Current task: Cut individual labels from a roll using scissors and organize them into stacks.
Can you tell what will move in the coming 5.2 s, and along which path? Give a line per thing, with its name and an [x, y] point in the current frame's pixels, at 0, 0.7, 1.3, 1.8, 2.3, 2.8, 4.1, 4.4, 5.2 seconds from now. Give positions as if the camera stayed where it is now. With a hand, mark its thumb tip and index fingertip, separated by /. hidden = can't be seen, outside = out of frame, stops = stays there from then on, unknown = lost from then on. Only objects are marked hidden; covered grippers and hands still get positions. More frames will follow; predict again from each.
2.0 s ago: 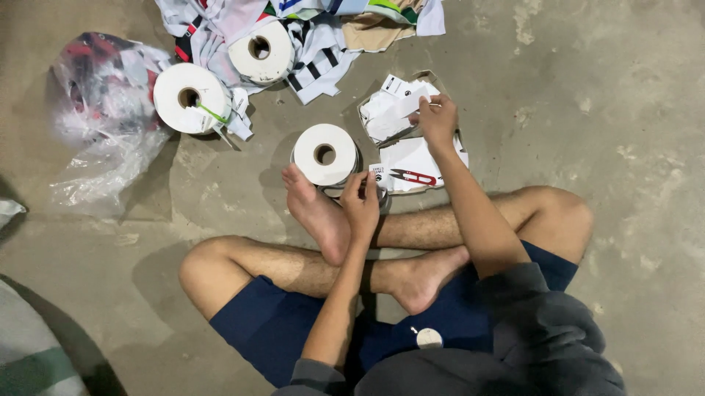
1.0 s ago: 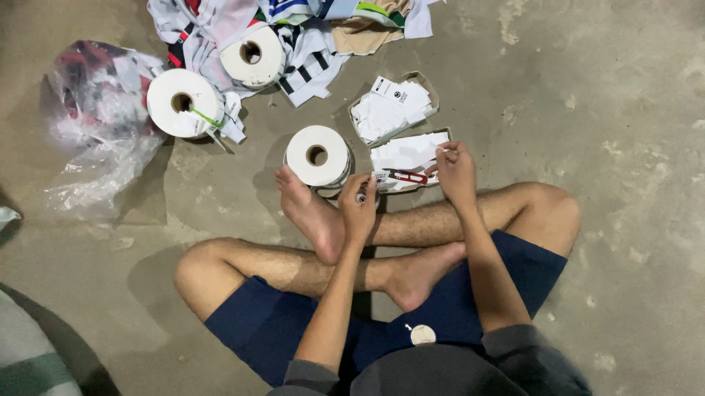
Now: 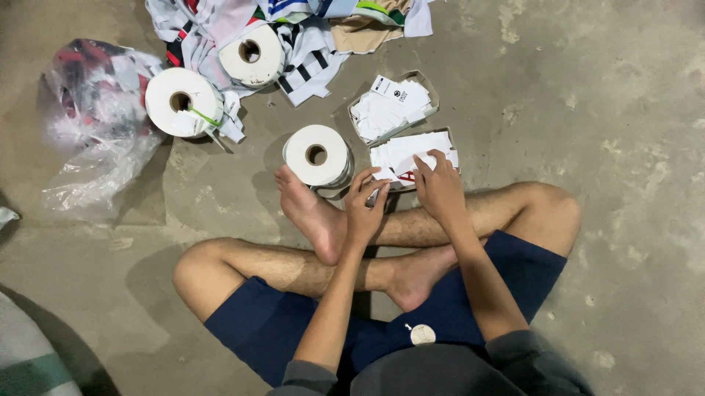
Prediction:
printed label strip from roll: [381, 178] [392, 193] [401, 176] [390, 185] [392, 189] [392, 191] stops
left hand: [388, 184]/[391, 180] [387, 185]/[389, 181] [393, 188]/[392, 185] [393, 184]/[385, 166] [391, 185]/[390, 177] [391, 185]/[390, 179] [390, 186]/[392, 180] stops
right hand: [416, 171]/[416, 159] [407, 191]/[398, 177] [418, 170]/[433, 157] [398, 189]/[398, 182] [400, 188]/[400, 183] [399, 189]/[400, 186] stops

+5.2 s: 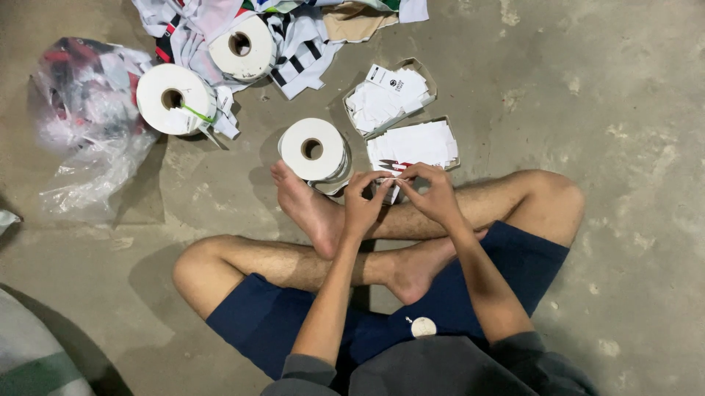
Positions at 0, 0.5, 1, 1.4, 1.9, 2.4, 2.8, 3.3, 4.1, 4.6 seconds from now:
printed label strip from roll: [391, 186] [393, 187] [391, 188] [390, 190] [380, 180] [369, 180] [367, 179] [367, 178] [375, 181] [378, 181]
left hand: [392, 179]/[393, 175] [389, 179]/[389, 174] [387, 177]/[388, 175] [389, 178]/[389, 176] [374, 170]/[375, 168] [363, 171]/[362, 169] [364, 167]/[364, 167] [365, 167]/[365, 164] [376, 170]/[374, 167] [378, 170]/[376, 168]
right hand: [396, 183]/[397, 180] [398, 181]/[399, 179] [396, 183]/[398, 181] [395, 183]/[396, 182] [400, 174]/[400, 167] [401, 177]/[403, 172] [410, 173]/[404, 163] [399, 178]/[398, 164] stops

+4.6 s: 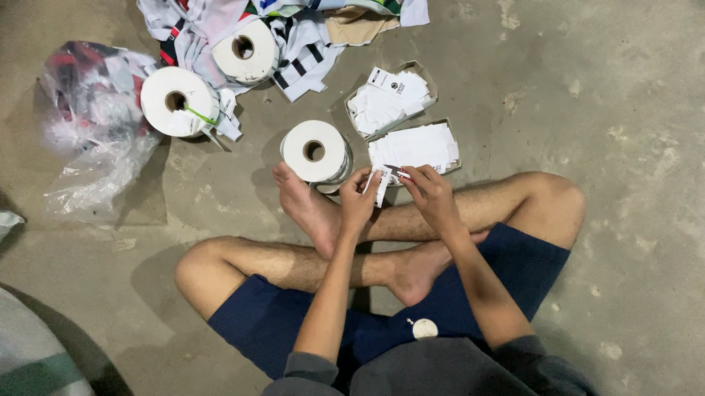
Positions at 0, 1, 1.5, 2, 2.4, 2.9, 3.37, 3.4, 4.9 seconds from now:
red thread snips: [401, 173] [414, 164] [410, 172] [406, 181] [406, 181] [406, 181] [406, 181] [406, 181] hidden
printed label strip from roll: [379, 183] [384, 188] [376, 179] [369, 185] [378, 182] [401, 169] [389, 175] [389, 175] [390, 184]
cut white label: hidden hidden [401, 168] [394, 123] [381, 107] [381, 107] [381, 107] [381, 107] hidden
left hand: [379, 172]/[378, 170] [388, 176]/[384, 171] [369, 168]/[373, 167] [373, 176]/[376, 174] [381, 177]/[384, 174] [389, 184]/[385, 176] stops
right hand: [401, 179]/[403, 167] [411, 169]/[415, 159] [410, 169]/[411, 170] [407, 117]/[405, 120] [410, 123]/[420, 118] [420, 163]/[419, 164] [390, 181]/[392, 170] [390, 181]/[391, 170] [394, 181]/[395, 178]

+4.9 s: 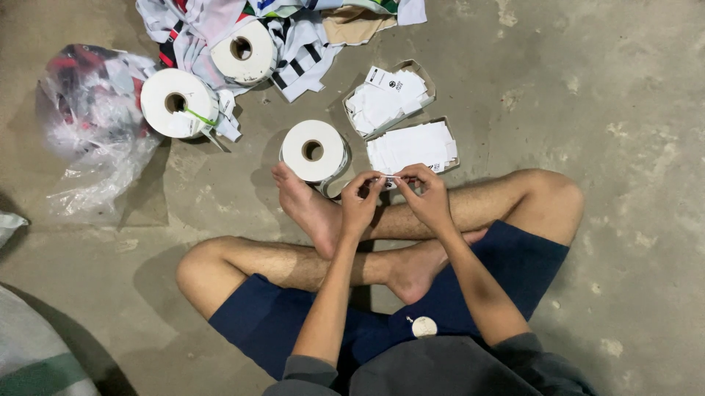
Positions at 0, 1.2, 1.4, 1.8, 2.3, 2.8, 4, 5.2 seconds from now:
printed label strip from roll: [390, 181] [391, 185] [390, 183] [390, 182] [367, 177] [366, 177] [375, 181] [378, 181]
left hand: [386, 178]/[385, 174] [389, 180]/[389, 178] [388, 178]/[388, 175] [387, 176]/[385, 174] [359, 171]/[362, 168] [357, 171]/[359, 166] [370, 169]/[370, 166] [374, 172]/[372, 168]
right hand: [393, 179]/[395, 175] [392, 181]/[393, 179] [394, 179]/[392, 177] [394, 176]/[392, 172] [398, 185]/[400, 178] [409, 175]/[408, 173] [394, 183]/[397, 172] [394, 184]/[399, 176]

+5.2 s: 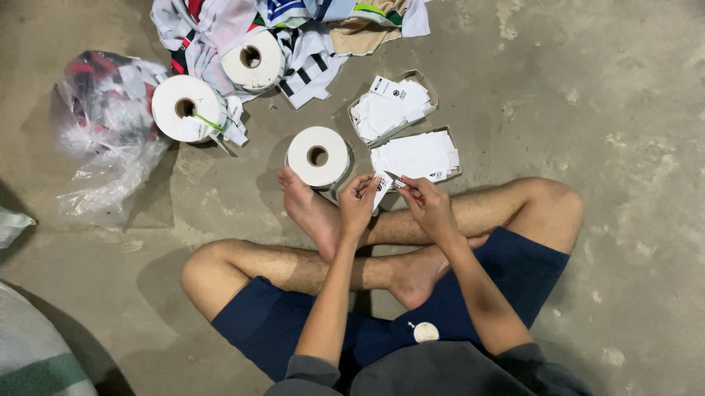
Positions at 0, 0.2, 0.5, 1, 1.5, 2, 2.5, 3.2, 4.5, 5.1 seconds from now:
printed label strip from roll: [381, 187] [384, 190] [385, 191] [382, 195] [386, 190] [385, 193] [383, 199] [389, 199] [379, 192] [379, 189]
cut white label: hidden hidden hidden hidden hidden hidden [410, 173] [419, 171] [437, 163] [423, 107]
left hand: [377, 179]/[375, 174] [382, 180]/[379, 176] [385, 180]/[381, 177] [377, 178]/[379, 175] [382, 180]/[384, 176] [388, 184]/[387, 179] [398, 193]/[402, 187] [396, 188]/[394, 179] [382, 189]/[381, 173] [384, 184]/[385, 178]
right hand: [397, 190]/[401, 182] [397, 191]/[400, 182] [399, 189]/[403, 181] [403, 182]/[414, 161] [411, 177]/[410, 177] [403, 184]/[407, 174] [400, 180]/[403, 191] [396, 188]/[408, 169] [423, 168]/[427, 166] [418, 113]/[424, 107]

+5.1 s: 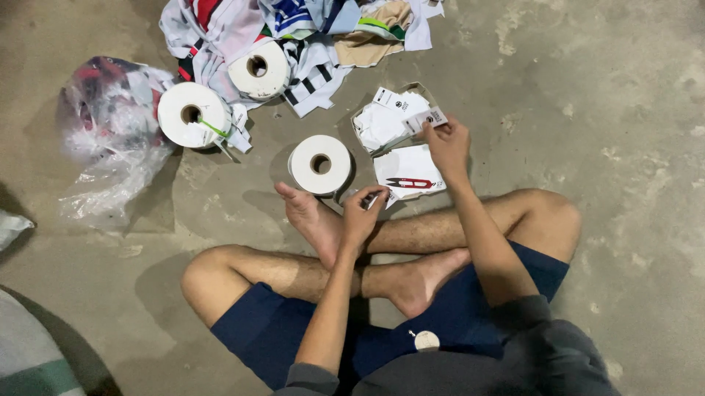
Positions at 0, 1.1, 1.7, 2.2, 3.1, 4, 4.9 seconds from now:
printed label strip from roll: [381, 199] [402, 189] [389, 195] [388, 189] [388, 199] stops
right hand: [421, 125]/[427, 119] [424, 179]/[423, 179] [394, 194]/[394, 189] [396, 197]/[395, 191] [398, 197]/[396, 194] [397, 197]/[397, 194] [393, 201]/[396, 194]

